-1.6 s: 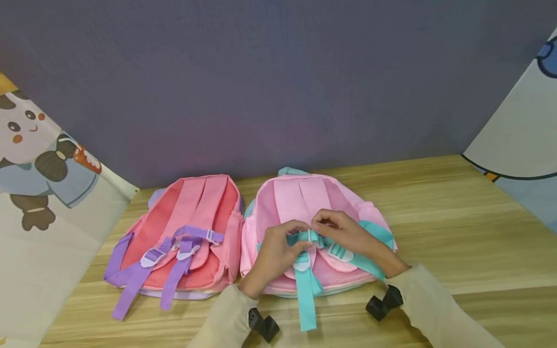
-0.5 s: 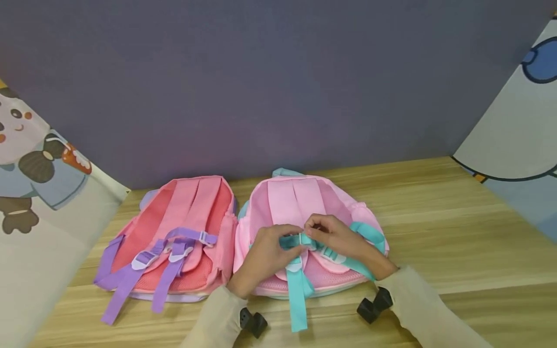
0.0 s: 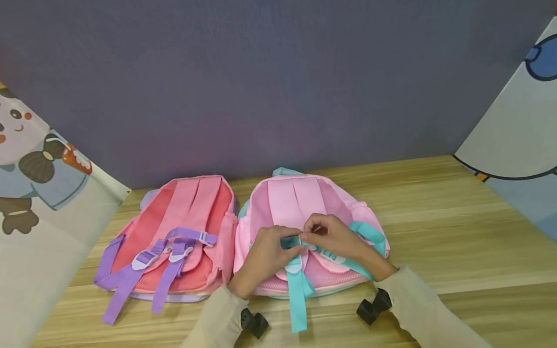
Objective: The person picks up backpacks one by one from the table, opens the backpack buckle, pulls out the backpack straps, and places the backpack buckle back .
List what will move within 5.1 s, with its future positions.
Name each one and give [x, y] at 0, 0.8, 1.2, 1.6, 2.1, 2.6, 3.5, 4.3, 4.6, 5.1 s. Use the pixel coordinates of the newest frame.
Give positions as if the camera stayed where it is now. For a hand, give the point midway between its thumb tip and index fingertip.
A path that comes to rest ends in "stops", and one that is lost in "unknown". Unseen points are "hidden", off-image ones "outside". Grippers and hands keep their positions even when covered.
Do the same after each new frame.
teal backpack chest strap with white buckle: [299, 241] [300, 241] [298, 234] stops
left hand: [308, 244] [308, 243] [303, 238] stops
right hand: [307, 240] [310, 237] [303, 236] [305, 234] [308, 229] [303, 229] [305, 226] [309, 228] [302, 230] [305, 231]

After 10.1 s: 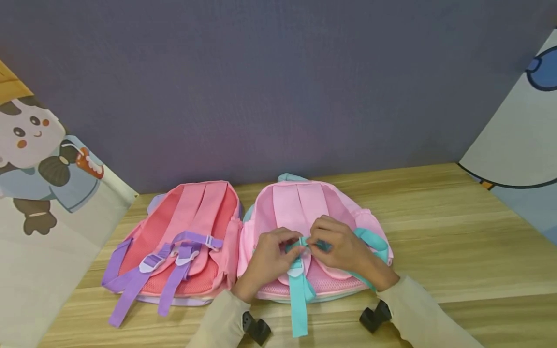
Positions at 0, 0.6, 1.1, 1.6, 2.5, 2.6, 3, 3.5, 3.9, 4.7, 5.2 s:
right hand: [311, 246] [323, 248] [310, 244] [316, 247] [309, 246] [312, 246] [319, 247] [310, 244] [311, 246] [320, 246] [324, 231]

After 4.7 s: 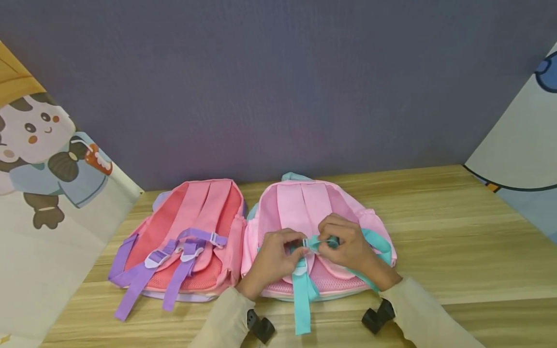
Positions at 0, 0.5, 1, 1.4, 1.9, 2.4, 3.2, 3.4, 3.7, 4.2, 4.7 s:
teal backpack chest strap with white buckle: [312, 243] [316, 243] [321, 239] [326, 235] [327, 240] [327, 241] [314, 241] stops
right hand: [324, 245] [328, 230] [341, 212] [359, 205] [371, 230] [366, 229] [308, 244] [309, 244] [312, 244] stops

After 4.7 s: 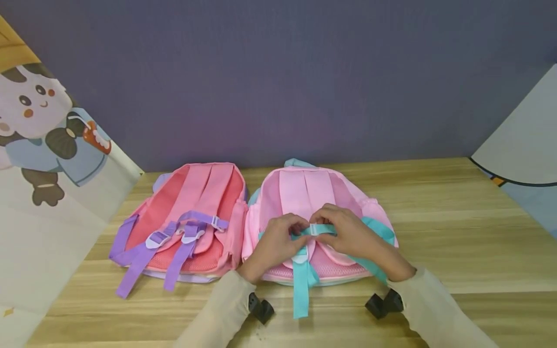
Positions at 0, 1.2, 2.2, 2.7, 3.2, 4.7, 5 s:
teal backpack chest strap with white buckle: [317, 229] [321, 232] [325, 230] [329, 229] [327, 232] [335, 228] [330, 231]
left hand: [313, 234] [314, 236] [314, 237] [314, 235] [321, 241] [316, 240] [326, 235]
right hand: [316, 234] [325, 237] [332, 234] [333, 233] [329, 237] [340, 232] [334, 235]

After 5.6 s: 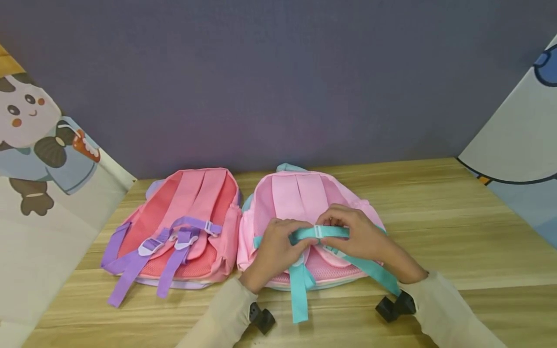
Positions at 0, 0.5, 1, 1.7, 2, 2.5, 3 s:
teal backpack chest strap with white buckle: [319, 232] [324, 227] [326, 229] [327, 230] [328, 229] [335, 226] [341, 228]
right hand: [322, 238] [328, 233] [332, 234] [340, 235] [344, 234] [356, 229] [369, 228]

